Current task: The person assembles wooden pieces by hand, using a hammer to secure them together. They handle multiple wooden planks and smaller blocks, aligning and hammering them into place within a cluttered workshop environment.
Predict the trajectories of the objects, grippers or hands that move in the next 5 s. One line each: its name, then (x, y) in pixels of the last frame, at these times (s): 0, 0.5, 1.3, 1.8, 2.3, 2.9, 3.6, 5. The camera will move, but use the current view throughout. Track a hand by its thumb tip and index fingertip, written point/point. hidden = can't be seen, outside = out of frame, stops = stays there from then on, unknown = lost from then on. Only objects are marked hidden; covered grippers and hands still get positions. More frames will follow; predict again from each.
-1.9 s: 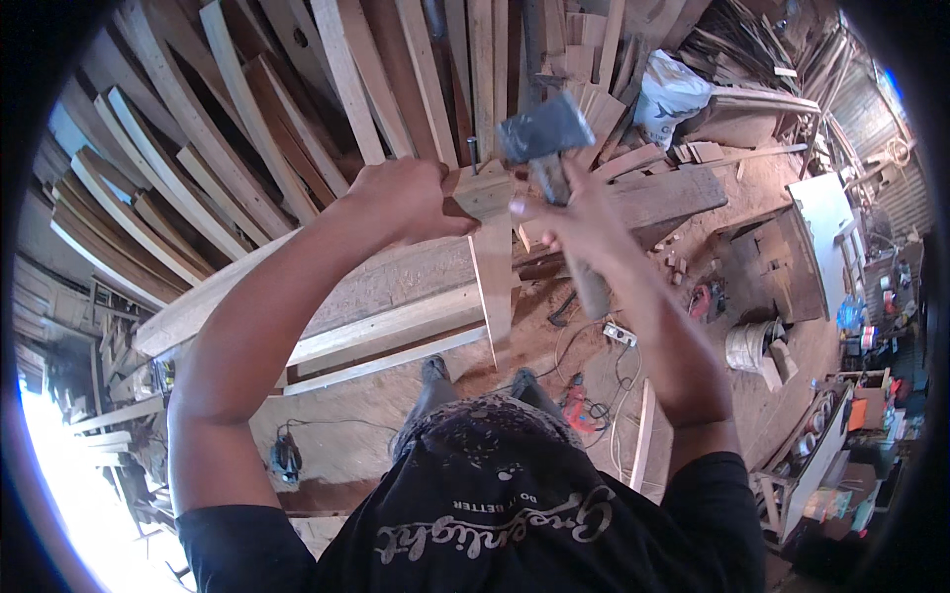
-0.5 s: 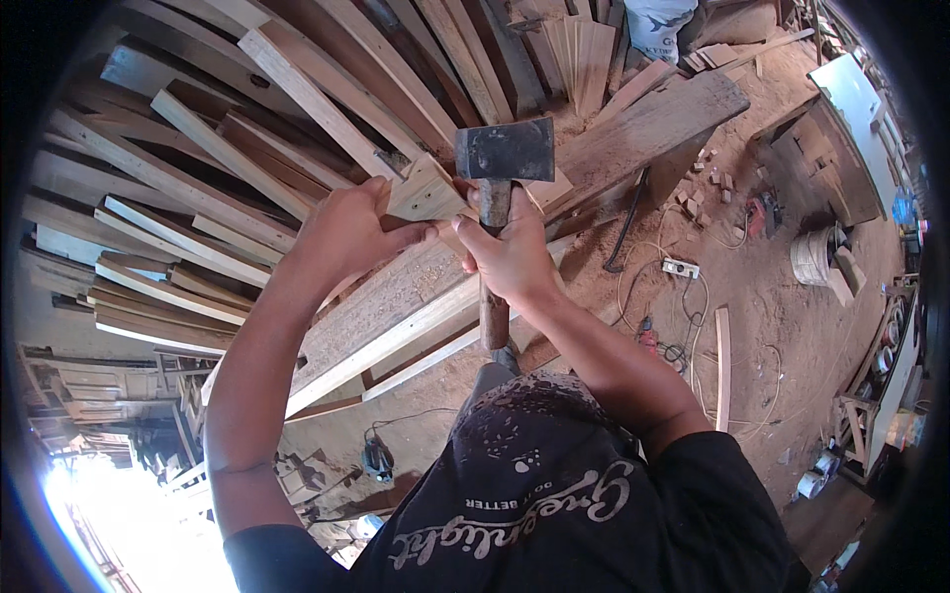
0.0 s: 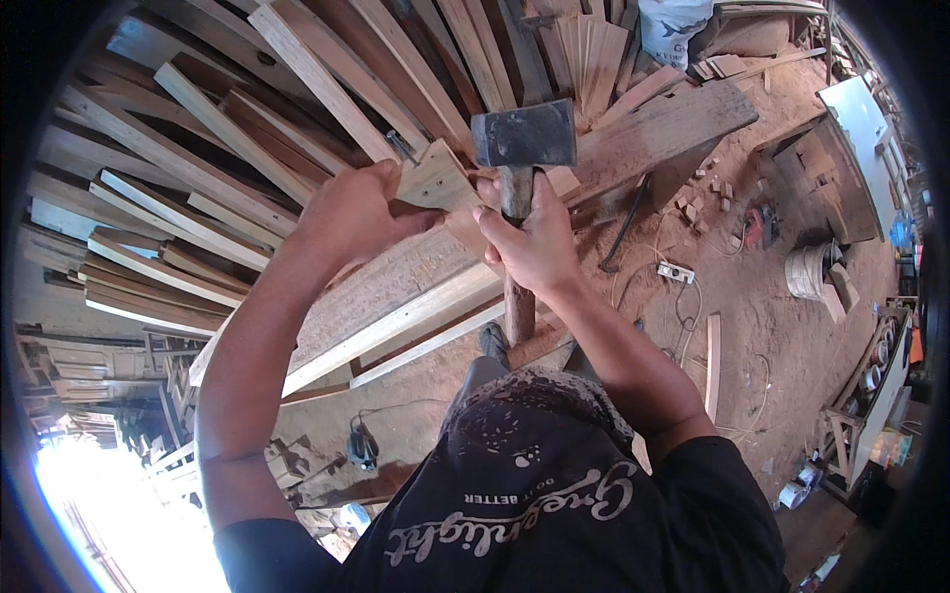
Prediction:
hatchet-style hammer with wooden handle: (520, 166) (520, 152) (513, 95) (508, 55) (518, 150) (498, 102) (485, 108) hidden
curved wooden plank assembly with crosspiece: (433, 181) (433, 182) (442, 180) (453, 170) (445, 171) (449, 174) (442, 179) (417, 196)
left hand: (435, 225)/(387, 203) (437, 225)/(384, 211) (448, 218)/(408, 192) (457, 212)/(412, 184) (444, 216)/(405, 192) (451, 216)/(400, 196) (453, 217)/(401, 192) (402, 246)/(358, 230)

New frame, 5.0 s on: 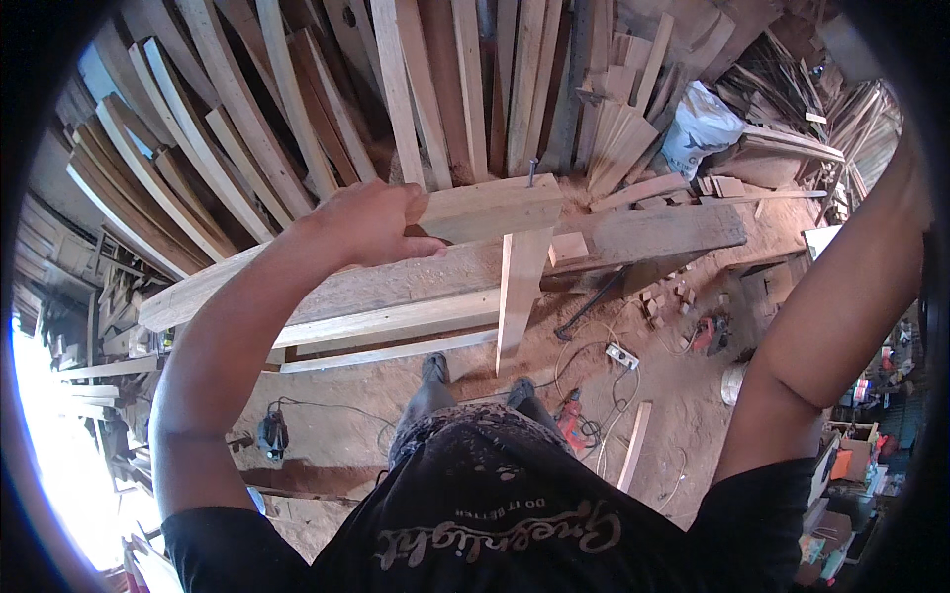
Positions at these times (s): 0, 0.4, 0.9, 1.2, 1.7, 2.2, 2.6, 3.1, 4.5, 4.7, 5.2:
hatchet-style hammer with wooden handle: hidden outside (612, 39) (816, 207) (608, 143) (760, 169) (869, 216) (719, 165) (689, 228) (651, 246) (646, 232)
curved wooden plank assembly with crosspiece: (472, 212) (472, 208) (473, 210) (474, 210) (486, 210) (494, 211) (499, 217) (541, 234) (561, 282) (518, 253) (453, 210)
left hand: (444, 251)/(401, 221) (443, 252)/(404, 220) (446, 251)/(413, 213) (437, 259)/(403, 220) (446, 257)/(419, 217) (465, 257)/(436, 217) (468, 261)/(441, 222) (497, 290)/(466, 243) (510, 327)/(480, 276) (456, 317)/(419, 271) (409, 269)/(368, 223)
right hand: (749, 8)/(741, 2) (665, 24)/(668, 35) (619, 133)/(640, 104) (725, 26)/(731, 51) (624, 160)/(649, 145) (695, 107)/(717, 84) (802, 65)/(796, 69) (740, 189)/(744, 177) (668, 239)/(669, 251) (631, 248)/(638, 256) (609, 228)/(619, 217)

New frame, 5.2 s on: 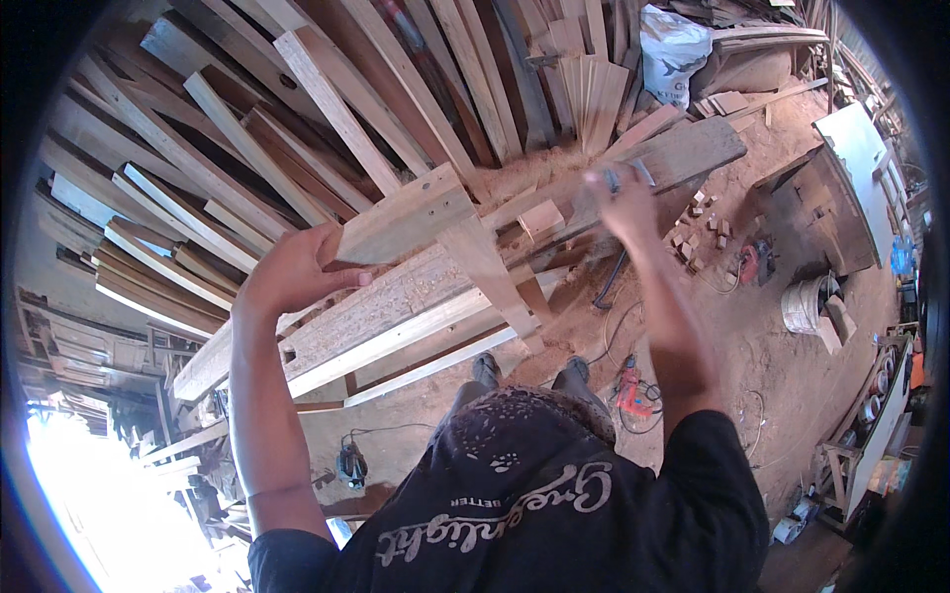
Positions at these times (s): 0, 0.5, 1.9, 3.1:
hatchet-style hammer with wooden handle: (623, 178) (641, 203) (641, 203) hidden
curved wooden plank assembly with crosspiece: (398, 219) (411, 205) (401, 211) (346, 222)
left hand: (366, 284)/(329, 254) (382, 260)/(330, 235) (383, 255)/(334, 240) (369, 399)/(360, 385)
right hand: (588, 185)/(601, 170) (431, 236)/(470, 174) (472, 213)/(469, 180) (576, 165)/(557, 148)

